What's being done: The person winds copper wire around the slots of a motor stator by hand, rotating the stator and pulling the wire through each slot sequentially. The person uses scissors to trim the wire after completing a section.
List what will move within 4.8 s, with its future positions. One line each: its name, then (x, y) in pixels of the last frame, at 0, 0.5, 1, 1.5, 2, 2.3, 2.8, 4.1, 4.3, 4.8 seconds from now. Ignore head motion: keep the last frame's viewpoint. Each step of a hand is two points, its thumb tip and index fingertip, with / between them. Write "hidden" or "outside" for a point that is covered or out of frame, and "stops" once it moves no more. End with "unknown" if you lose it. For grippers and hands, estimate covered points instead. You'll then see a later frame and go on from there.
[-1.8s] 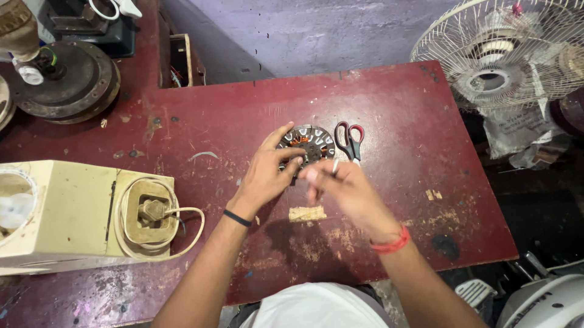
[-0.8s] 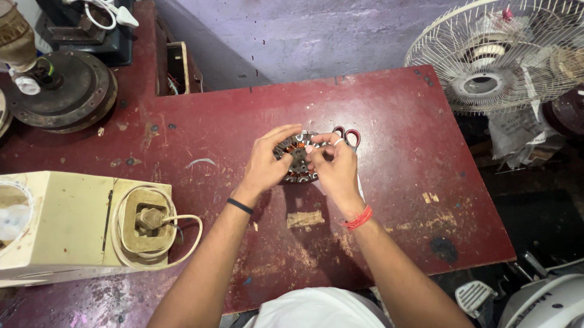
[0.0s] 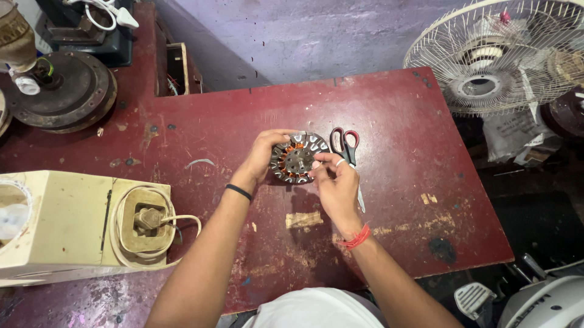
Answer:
thin copper wire: (309, 155) (310, 160) (315, 178) (306, 178) (304, 181) (305, 200) (303, 213) (309, 149) (309, 139) (305, 154)
left hand: (285, 138)/(301, 134) (289, 147)/(296, 133) (291, 146)/(297, 132) (301, 149)/(297, 133) (302, 151)/(297, 134) (300, 150)/(296, 134) (301, 151)/(297, 135) (281, 159)/(299, 130) (284, 155)/(298, 127) (297, 150)/(300, 140)
right hand: (316, 164)/(314, 157) (319, 170)/(317, 166) (325, 203)/(323, 199) (314, 227)/(311, 227) (308, 210)/(306, 212) (303, 163)/(307, 163) (311, 284)/(310, 285) (318, 130)/(320, 130) (316, 145)/(317, 140) (309, 160)/(309, 157)

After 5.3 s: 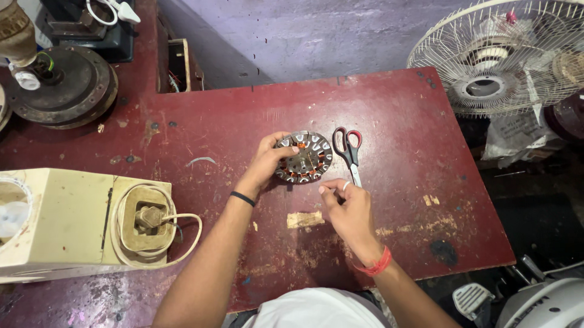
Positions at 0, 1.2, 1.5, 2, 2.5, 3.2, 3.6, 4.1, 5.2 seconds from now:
thin copper wire: (313, 169) (299, 203) (295, 208) (289, 206) (284, 195) (295, 197) hidden hidden (300, 139)
left hand: (295, 150)/(298, 140) (294, 149)/(292, 137) (286, 145)/(287, 136) (286, 144)/(286, 132) (281, 149)/(276, 140) (282, 150)/(277, 142) (283, 149)/(275, 142) (281, 152)/(273, 132) (284, 171)/(282, 146)
right hand: (324, 188)/(321, 188) (300, 268)/(301, 267) (314, 289)/(301, 262) (341, 304)/(323, 283) (299, 273)/(296, 261) (346, 292)/(316, 272) outside/(441, 325) (488, 131)/(476, 133) (304, 140)/(307, 134)

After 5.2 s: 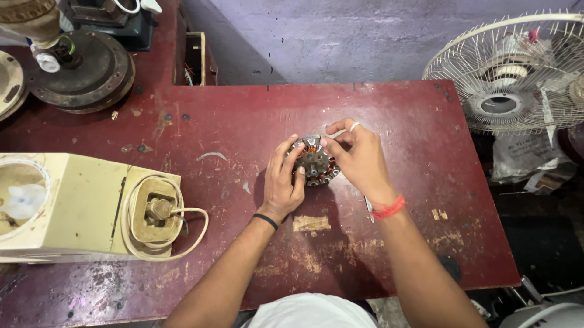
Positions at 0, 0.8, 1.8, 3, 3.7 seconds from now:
thin copper wire: (320, 138) (320, 149) (325, 166) (319, 166) (311, 179)
left hand: (300, 169)/(301, 144) (306, 150)/(310, 132) (308, 148)/(312, 139) (317, 150)/(313, 131) (307, 140)/(308, 126)
right hand: (324, 140)/(327, 134) (326, 154)/(326, 149) (334, 182)/(334, 185) (335, 172)/(346, 150) (315, 142)/(317, 132)

